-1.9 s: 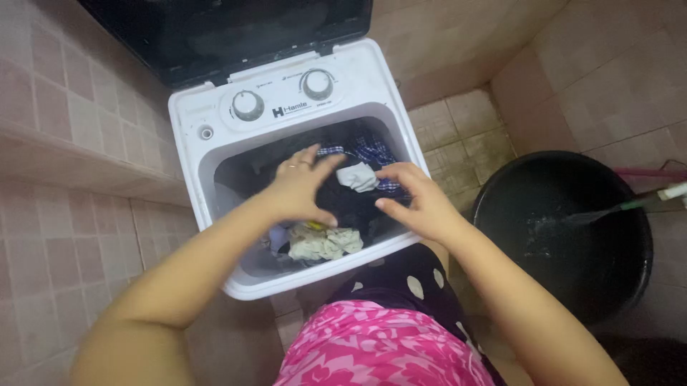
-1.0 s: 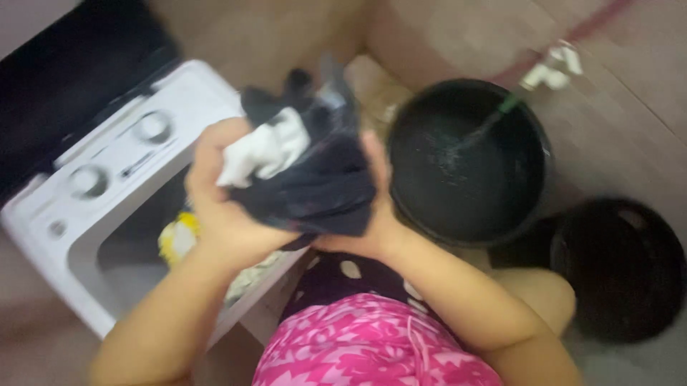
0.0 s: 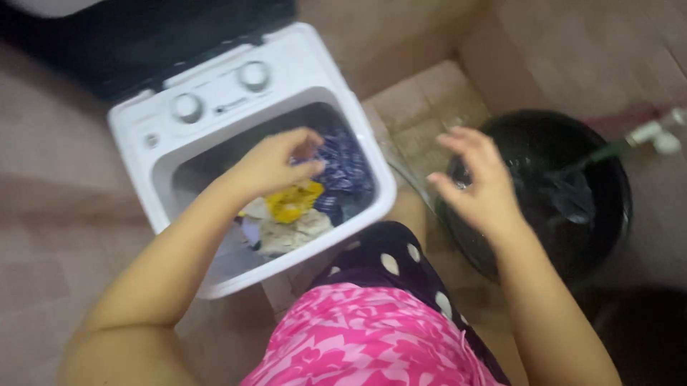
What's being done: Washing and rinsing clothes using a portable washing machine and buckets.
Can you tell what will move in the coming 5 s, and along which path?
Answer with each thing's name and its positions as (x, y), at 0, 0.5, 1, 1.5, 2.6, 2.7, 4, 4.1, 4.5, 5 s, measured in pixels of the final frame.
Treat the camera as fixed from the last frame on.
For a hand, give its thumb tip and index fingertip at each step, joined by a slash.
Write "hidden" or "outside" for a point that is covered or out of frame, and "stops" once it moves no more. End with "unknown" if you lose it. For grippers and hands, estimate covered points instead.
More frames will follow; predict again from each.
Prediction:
blue plaid and yellow clothes bundle: (327, 172) (327, 172) (303, 161) (405, 117) (635, 229) stops
cream cloth: (294, 233) (294, 233) (316, 204) (408, 259) (489, 232) stops
lavender, blue and green clothes bundle: hidden hidden hidden (294, 188) (294, 188) (283, 185) (311, 119) (321, 70) (614, 138) (534, 189)
black printed shirt: hidden hidden hidden hidden (304, 229) (304, 229) (344, 181) (383, 160) (657, 230) (554, 236)
left hand: (318, 171)/(318, 143) (289, 251)/(339, 192) (315, 212)/(319, 180) (419, 285)/(416, 206) (317, 186)/(321, 163) (295, 217)/(304, 169) (296, 192)/(275, 181) (316, 178)/(295, 165) (591, 216)/(581, 191) (527, 187)/(547, 170)
right hand: (433, 181)/(443, 140) (329, 221)/(321, 181) (349, 206)/(345, 171) (505, 173)/(460, 134) (408, 204)/(414, 160) (361, 216)/(357, 170) (357, 240)/(394, 154) (369, 261)/(417, 173) (562, 262)/(668, 255) (552, 262)/(576, 252)

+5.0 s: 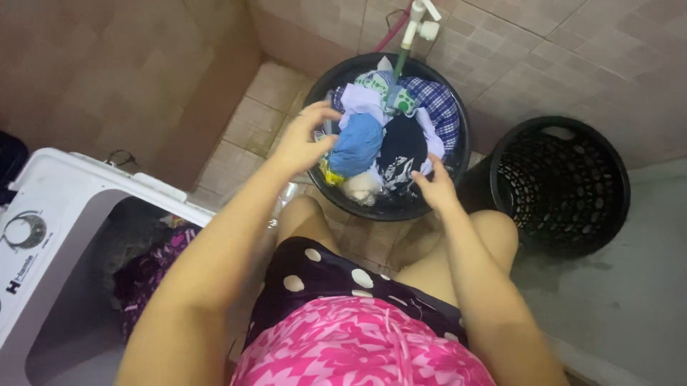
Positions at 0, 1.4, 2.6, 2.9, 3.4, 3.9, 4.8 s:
black printed shirt: (401, 153) (404, 159) (395, 141) (398, 160) (373, 170) (383, 149) (365, 175)
left hand: (335, 141)/(337, 118) (368, 196)/(368, 143) (370, 146)/(361, 135) (366, 144)/(355, 139) (366, 191)/(348, 163) (366, 135)/(375, 147) (354, 197)/(343, 185)
right hand: (412, 173)/(424, 153) (384, 200)/(389, 166) (404, 157)/(427, 141) (442, 151)/(452, 147) (378, 193)/(384, 166) (395, 145)/(393, 126) (379, 190)/(377, 174)

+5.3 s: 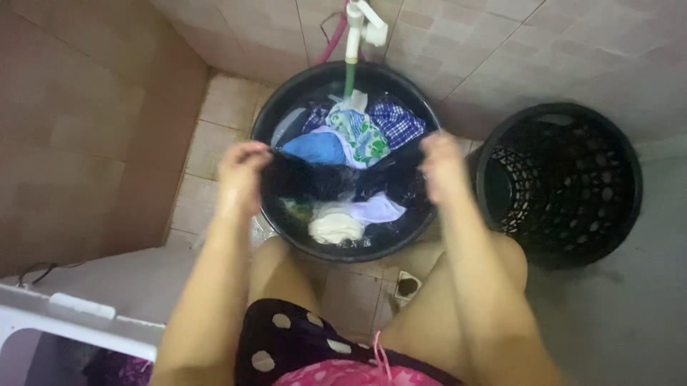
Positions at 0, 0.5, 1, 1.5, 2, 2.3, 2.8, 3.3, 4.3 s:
black printed shirt: (343, 180) (345, 155) (348, 169) (347, 129) (343, 186) (367, 153) (371, 128) (439, 128) (359, 194)
left hand: (269, 159)/(263, 149) (172, 134)/(144, 93) (332, 180)/(349, 149) (129, 96)/(108, 74) (295, 173)/(284, 152) (349, 163)/(340, 105) (178, 69)/(125, 31) (355, 216)/(340, 184) (310, 148)/(301, 147)
right hand: (430, 140)/(429, 142) outside (361, 197)/(363, 170) (564, 134)/(625, 90) (393, 192)/(399, 172) (351, 199)/(360, 177) (593, 75)/(574, 90) (540, 67)/(495, 75) (422, 186)/(421, 191)

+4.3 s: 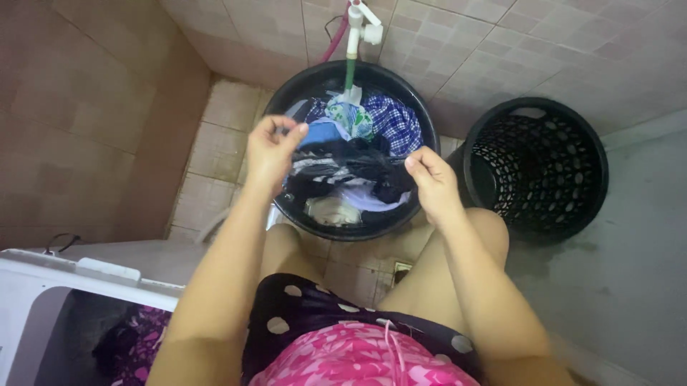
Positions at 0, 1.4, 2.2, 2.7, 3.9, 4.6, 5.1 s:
black printed shirt: (349, 172) (371, 144) (338, 181) (338, 195) (352, 155) (334, 191) (353, 141)
left hand: (303, 128)/(295, 128) (317, 165)/(314, 138) (315, 199)/(328, 171) (306, 199)/(307, 200) (275, 103)/(286, 108) (315, 203)/(315, 184) (281, 97)/(286, 110)
right hand: (406, 164)/(406, 169) (458, 138)/(443, 137) (365, 194)/(357, 168) (369, 185)/(359, 175) (448, 138)/(424, 129) (357, 195)/(357, 193) (433, 119)/(425, 119)

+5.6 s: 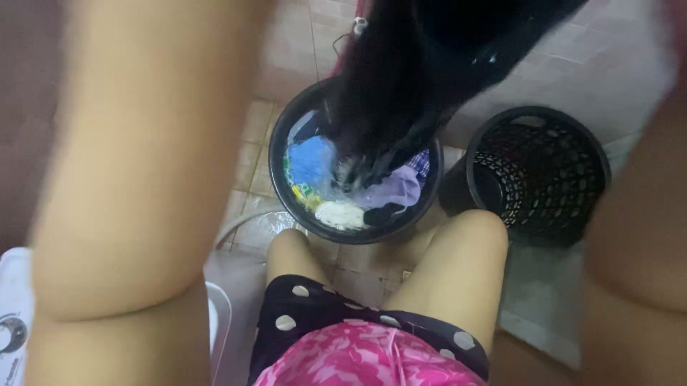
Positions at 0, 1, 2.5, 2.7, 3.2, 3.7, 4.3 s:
cream cloth: (340, 216) (340, 216) (340, 216) (340, 216) (347, 222) (352, 227) (341, 194)
black printed shirt: (424, 75) (469, 117) (366, 157) (369, 159) (359, 227) (519, 159) hidden
left hand: (410, 5)/outside (343, 153)/(345, 138) (319, 127)/(339, 133) (353, 106)/(368, 123) (381, 209)/(379, 212) (346, 234)/(335, 215) (319, 172)/(322, 164)

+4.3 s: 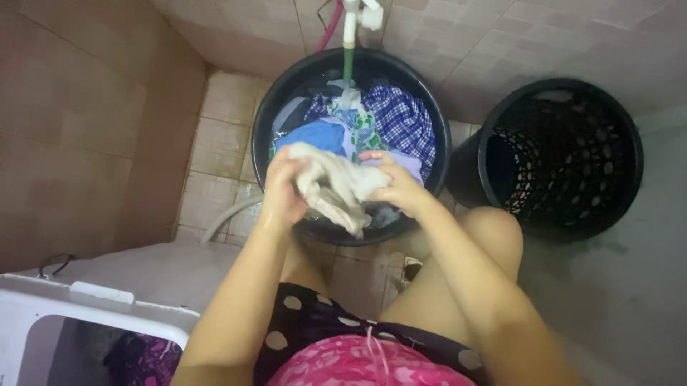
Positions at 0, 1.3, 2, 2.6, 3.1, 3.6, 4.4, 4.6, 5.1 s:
cream cloth: (335, 187) (360, 157) (343, 181) (347, 159) (364, 159) (352, 175) (370, 166) (345, 179) (339, 159)
left hand: (308, 165)/(311, 155) (338, 138)/(361, 146) (346, 202)/(331, 166) (343, 152)/(337, 153) (344, 176)/(310, 157) (335, 173)/(332, 167) (334, 174)/(311, 153) (346, 201)/(329, 172) (324, 147)/(339, 150)
right hand: (363, 198)/(354, 181) (370, 155)/(358, 134) (360, 187)/(359, 170) (345, 163)/(361, 129) (401, 143)/(414, 133) (369, 172)/(367, 161) (409, 143)/(425, 133) (359, 181)/(365, 169) (341, 143)/(339, 127)

